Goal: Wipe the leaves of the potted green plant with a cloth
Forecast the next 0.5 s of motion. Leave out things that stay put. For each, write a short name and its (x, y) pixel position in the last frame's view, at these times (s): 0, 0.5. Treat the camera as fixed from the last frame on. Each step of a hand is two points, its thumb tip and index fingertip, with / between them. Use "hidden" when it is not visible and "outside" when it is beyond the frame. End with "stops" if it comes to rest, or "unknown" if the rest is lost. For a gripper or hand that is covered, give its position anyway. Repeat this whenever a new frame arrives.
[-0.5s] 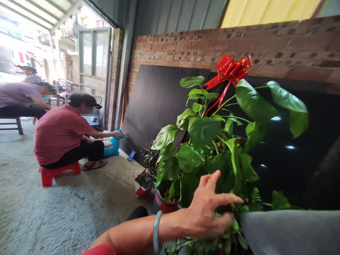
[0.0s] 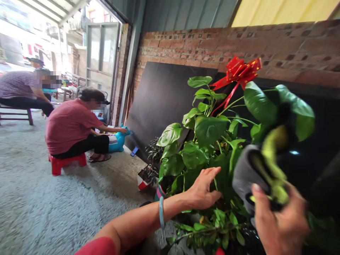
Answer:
left hand: (220, 197)/(223, 169) (231, 195)/(233, 181)

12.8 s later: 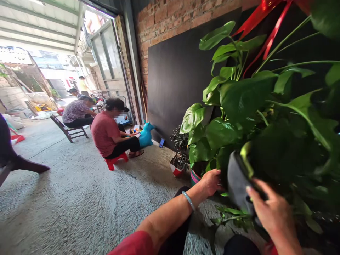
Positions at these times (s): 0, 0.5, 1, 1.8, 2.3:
gray and yellow-green cloth: (241, 181) (230, 164) (233, 200) (199, 136) (190, 175)
left hand: (221, 172)/(221, 174) (218, 173)/(223, 176) (223, 212)/(225, 202) (205, 149)/(196, 139) (197, 154)/(192, 152)
right hand: (250, 190)/(252, 184) (248, 175)/(239, 168) (239, 214)/(244, 203) (237, 196)/(238, 195) (238, 189)/(240, 189)

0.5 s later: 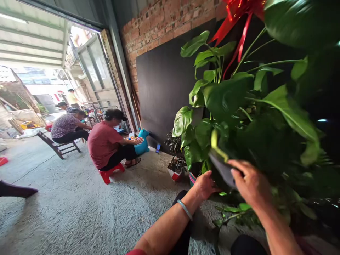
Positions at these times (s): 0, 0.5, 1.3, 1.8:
gray and yellow-green cloth: (222, 162) (229, 198) (189, 138) (185, 178)
left hand: (213, 172)/(218, 174) (218, 212)/(221, 202) (195, 151)/(186, 141) (190, 155)/(185, 154)
right hand: (239, 171)/(230, 165) (235, 211)/(240, 200) (233, 193)/(235, 192) (234, 186)/(236, 186)

